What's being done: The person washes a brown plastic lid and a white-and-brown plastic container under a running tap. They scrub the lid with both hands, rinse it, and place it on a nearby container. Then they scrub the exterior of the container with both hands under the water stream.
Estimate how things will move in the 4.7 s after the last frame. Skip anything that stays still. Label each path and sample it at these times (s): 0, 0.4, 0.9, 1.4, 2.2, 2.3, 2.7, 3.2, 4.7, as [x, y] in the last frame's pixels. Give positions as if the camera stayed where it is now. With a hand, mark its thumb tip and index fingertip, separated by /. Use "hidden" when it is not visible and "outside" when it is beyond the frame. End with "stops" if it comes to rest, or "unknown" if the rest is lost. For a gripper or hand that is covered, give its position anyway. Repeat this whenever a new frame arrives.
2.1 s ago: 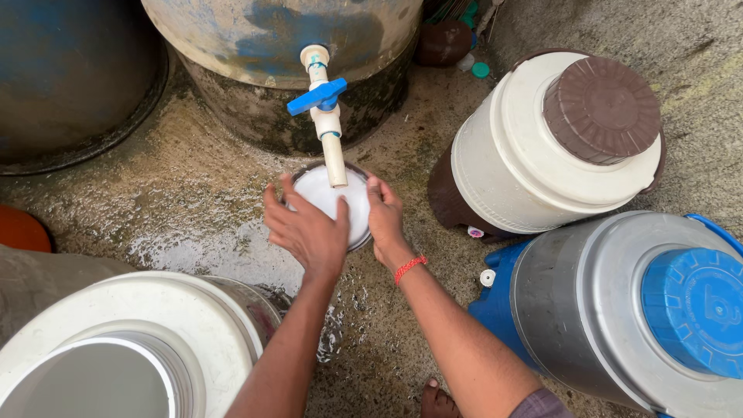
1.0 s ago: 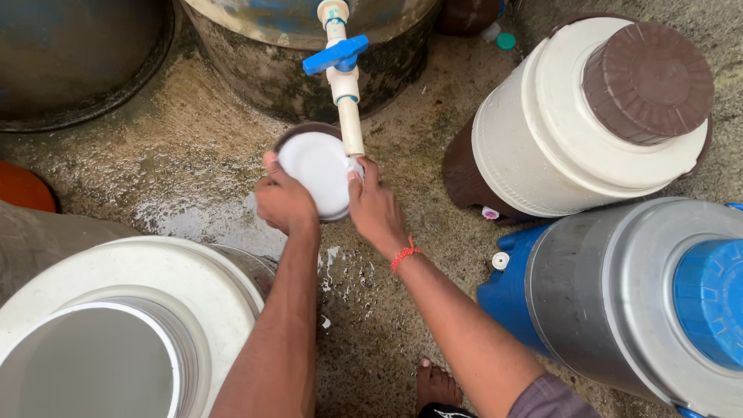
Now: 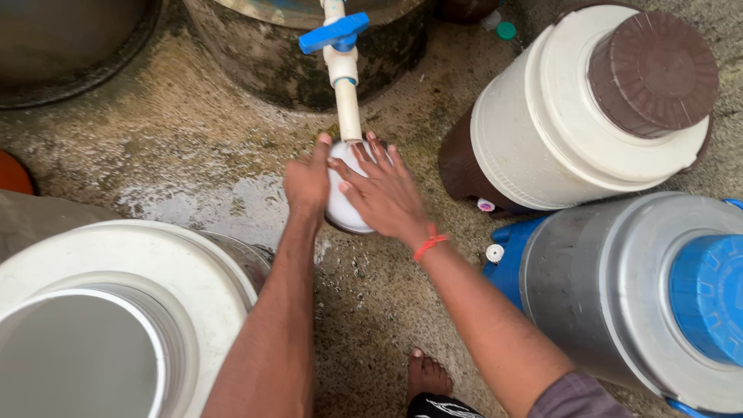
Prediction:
brown plastic lid with white underside: [355, 187] [371, 190] [369, 170] [363, 160] [327, 188] [341, 168] [336, 174] [357, 173] [364, 172]
left hand: [320, 139]/[329, 172] [338, 145]/[340, 178] [327, 136]/[335, 167] [320, 124]/[322, 160] [354, 154]/[318, 126] [368, 159]/[349, 149] [358, 148]/[325, 137] [299, 128]/[305, 114] [311, 150]/[328, 162]
right hand: [347, 184]/[338, 160] [347, 173]/[378, 144] [341, 172]/[341, 132] [330, 176]/[340, 127] [375, 154]/[362, 173] [396, 146]/[374, 166] [386, 150]/[371, 164] [401, 151]/[382, 169] [407, 150]/[391, 161]

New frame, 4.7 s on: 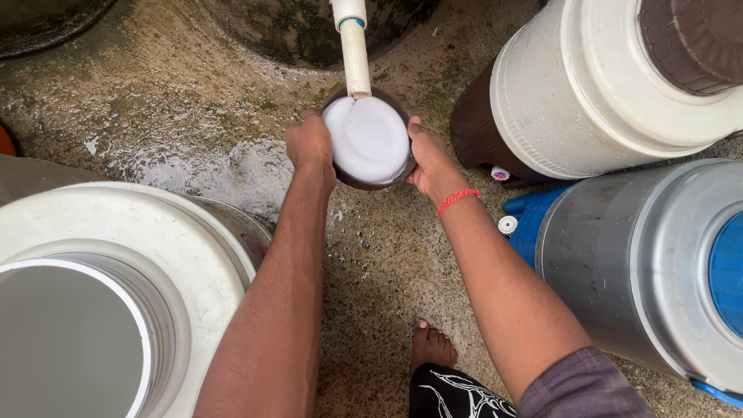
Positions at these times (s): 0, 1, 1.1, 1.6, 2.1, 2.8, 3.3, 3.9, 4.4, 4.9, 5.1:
brown plastic lid with white underside: [367, 138] [373, 126] [387, 152] [350, 148] [355, 154] [349, 127] [334, 122] [320, 121] [378, 148] [382, 134] [379, 139]
left hand: [310, 113]/[328, 127] [318, 138]/[357, 151] [332, 133]/[368, 139] [283, 124]/[337, 122] [345, 126]/[304, 124] [362, 115]/[330, 82] [314, 102]/[286, 111] [270, 98]/[280, 112] [345, 96]/[351, 112] [337, 92]/[343, 118] [336, 87]/[346, 108]
right hand: [414, 115]/[396, 127] [444, 93]/[412, 93] [437, 99]/[401, 113] [341, 121]/[360, 119] [362, 116]/[364, 125] [384, 102]/[377, 114] [366, 88]/[396, 80] [339, 133]/[347, 103] [349, 129]/[357, 94] [345, 113]/[343, 86] [343, 111]/[356, 89]

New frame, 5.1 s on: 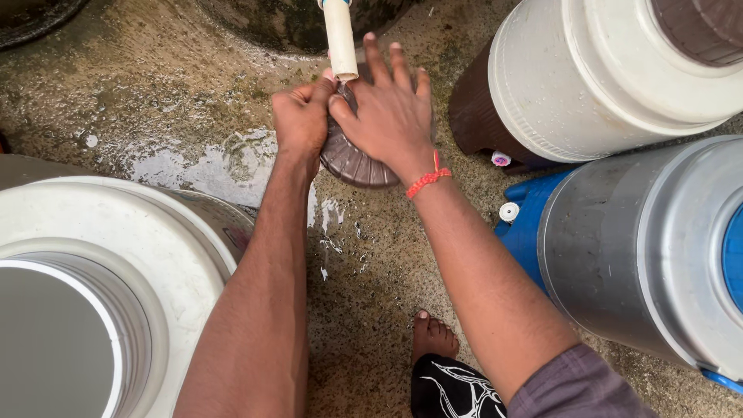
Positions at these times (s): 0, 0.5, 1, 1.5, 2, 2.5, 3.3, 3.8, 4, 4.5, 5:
brown plastic lid with white underside: [374, 128] [353, 125] [360, 118] [341, 119] [347, 120] [354, 121] [375, 134] [331, 73] [361, 101] [354, 125] [336, 123]
left hand: [328, 74]/[339, 96] [362, 101]/[318, 63] [392, 124]/[377, 83] [373, 99]/[362, 64] [316, 96]/[313, 132] [332, 96]/[313, 122] [347, 105]/[341, 111] [294, 67]/[291, 77] [330, 82]/[314, 87] [327, 92]/[295, 98] [323, 75]/[327, 90]
right hand: [335, 99]/[348, 76] [366, 81]/[382, 104] [392, 79]/[399, 99] [392, 76]/[378, 88] [373, 92]/[398, 70] [341, 125]/[344, 97] [373, 77]/[383, 60] [312, 102]/[322, 49] [331, 100]/[370, 29] [366, 84]/[369, 94] [354, 124]/[351, 122]

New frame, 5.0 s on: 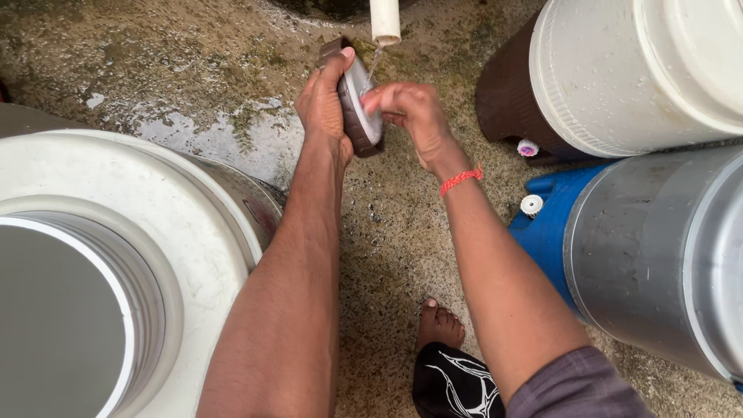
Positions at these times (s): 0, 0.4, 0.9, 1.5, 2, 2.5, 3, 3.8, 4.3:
brown plastic lid with white underside: [354, 96] [382, 92] [397, 85] [386, 88] [382, 82] [383, 80] [390, 96] [357, 89] [364, 92]
left hand: [346, 42]/[347, 61] [324, 72]/[339, 75] [342, 50]/[355, 76] [321, 52]/[331, 92] [314, 53]/[336, 79] [312, 54]/[338, 80] [324, 57]/[334, 38] [380, 85]/[346, 53] [380, 92]/[367, 57]
right hand: [374, 99]/[370, 96] [424, 45]/[407, 65] [458, 47]/[421, 50] [438, 45]/[416, 56] [443, 34]/[414, 42] [446, 34]/[415, 39] [422, 87]/[393, 90] [388, 61]/[381, 80] [412, 62]/[391, 78]

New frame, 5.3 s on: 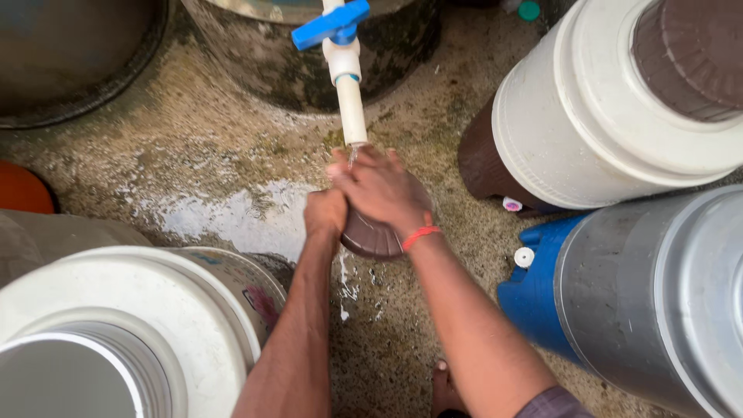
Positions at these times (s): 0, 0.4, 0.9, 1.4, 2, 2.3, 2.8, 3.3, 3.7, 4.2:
brown plastic lid with white underside: [382, 212] [329, 181] [342, 210] [351, 268] [414, 157] [427, 239] [402, 205] [382, 218] [374, 182] [369, 212]
left hand: [340, 173]/[346, 202] [299, 170]/[306, 200] [309, 187]/[308, 205] [295, 272]/[315, 268] [274, 192]/[298, 192] [271, 196]/[282, 196] [247, 203]/[278, 208] [235, 189]/[292, 197] [233, 183]/[290, 194] [241, 185]/[300, 200]
right hand: [335, 175]/[338, 162] [334, 180]/[352, 154] [323, 229]/[325, 192] [346, 272]/[405, 194] [444, 182]/[456, 143] [432, 227]/[450, 226] [410, 208]/[435, 197] [408, 202]/[426, 193] [426, 178]/[421, 179] [408, 199]/[411, 199]

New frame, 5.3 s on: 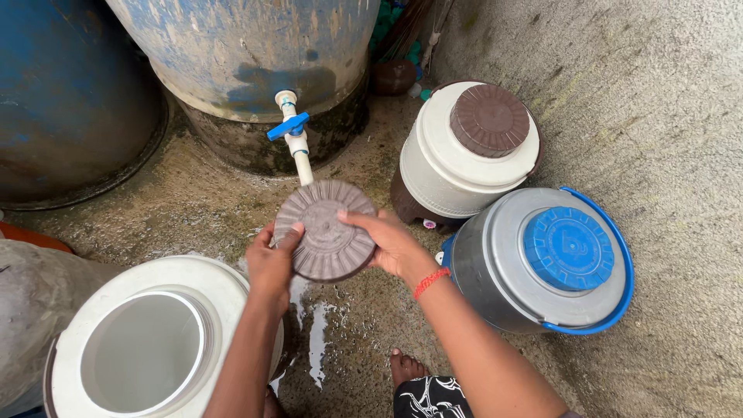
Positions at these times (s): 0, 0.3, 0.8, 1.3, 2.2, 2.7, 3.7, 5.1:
brown plastic lid with white underside: [326, 230] [317, 247] [384, 171] [357, 244] [347, 281] [344, 280] [314, 272] [324, 256]
left hand: [296, 223]/[291, 216] [336, 233]/[330, 200] [300, 228]/[284, 244] [279, 237]/[308, 225] [327, 246]/[316, 270] [314, 251]/[315, 278] [283, 248]/[292, 270] [326, 254]/[294, 221]
right hand: [341, 211]/[361, 204] [332, 217]/[342, 231] [421, 161]/[421, 169] [276, 277]/[259, 235] [283, 147]/[301, 105] [287, 143]/[306, 129] [264, 245]/[263, 206] [343, 251]/[361, 236]

